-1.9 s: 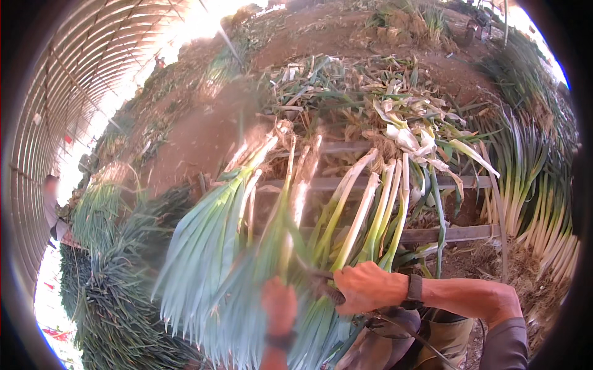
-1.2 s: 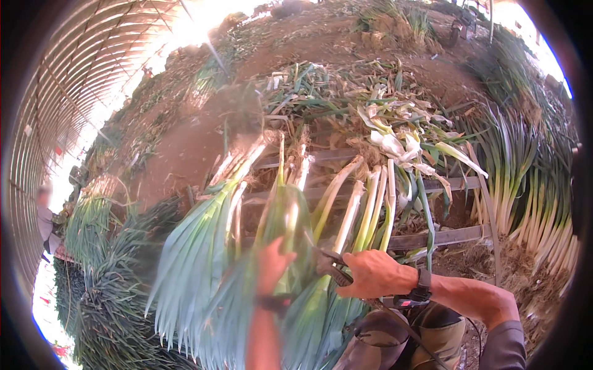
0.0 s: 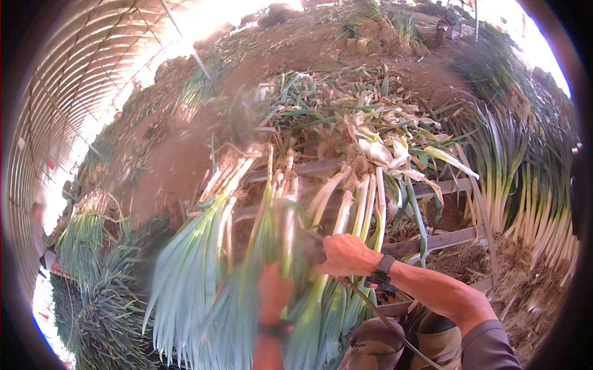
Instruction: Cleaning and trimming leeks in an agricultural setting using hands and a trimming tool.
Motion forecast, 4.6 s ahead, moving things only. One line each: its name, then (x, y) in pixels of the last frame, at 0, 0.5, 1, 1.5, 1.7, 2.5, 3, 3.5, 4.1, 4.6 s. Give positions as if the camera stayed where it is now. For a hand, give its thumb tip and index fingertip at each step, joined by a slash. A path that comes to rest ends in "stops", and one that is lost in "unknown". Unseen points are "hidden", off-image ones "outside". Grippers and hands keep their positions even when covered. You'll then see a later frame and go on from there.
air gun trimming tool with hose: (317, 248) (320, 238) (330, 231) (353, 240) (364, 234) (399, 245) (412, 248) (421, 252) stops
bunch of leeks: (301, 261) (298, 257) (305, 257) (315, 259) (319, 257) (329, 260) (328, 258) (335, 254) (333, 255) (330, 251)
left hand: (287, 279)/(278, 265) (287, 269)/(279, 262) (294, 256)/(289, 251) (308, 250)/(300, 243) (312, 244)/(301, 238) (317, 277)/(301, 262) (316, 255)/(306, 244) (328, 259)/(311, 246) (325, 259)/(319, 247) (325, 257)/(319, 245)
right hand: (325, 268)/(334, 260) (328, 256)/(340, 252) (338, 248)/(348, 239) (364, 261)/(375, 247) (369, 258)/(384, 241) (403, 265)/(416, 245) (416, 263)/(427, 239) (374, 235)/(385, 229) (361, 235)/(368, 240) (344, 239)/(342, 235)

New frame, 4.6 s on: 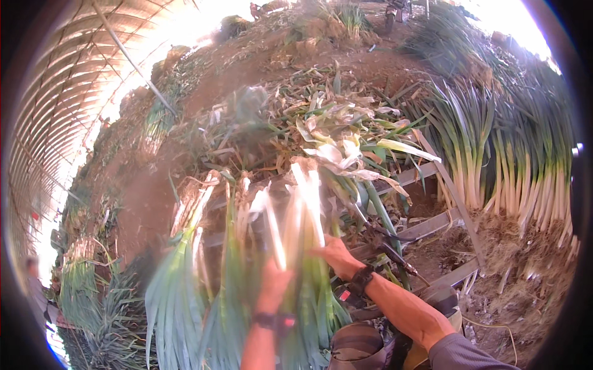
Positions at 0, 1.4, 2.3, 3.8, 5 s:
bunch of leeks: (298, 264) (269, 275) (279, 344) (270, 352) (263, 354)
handful of peeled leek skins and leaves: hidden hidden (363, 170) (333, 223) (354, 217)
left hand: (295, 270)/(288, 259) (279, 298)/(265, 283) outside/(278, 354) outside outside
right hand: (307, 251)/(307, 246) (277, 327)/(269, 289) (383, 135)/(382, 136) (315, 205)/(311, 207) (342, 193)/(335, 193)

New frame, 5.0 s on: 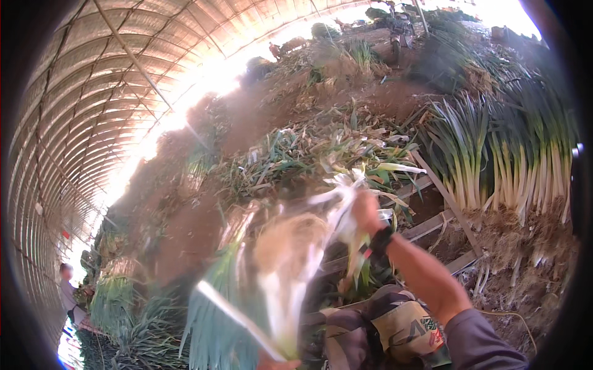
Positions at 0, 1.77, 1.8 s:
bunch of leeks: (284, 328) (242, 360) (245, 357)
handful of peeled leek skins and leaves: (355, 222) (290, 170) (293, 178)
left hand: (299, 360)/(294, 350) outside/(257, 362) outside/(260, 360)
right hand: (344, 205)/(340, 206) (291, 172)/(287, 138) (288, 191)/(284, 164)

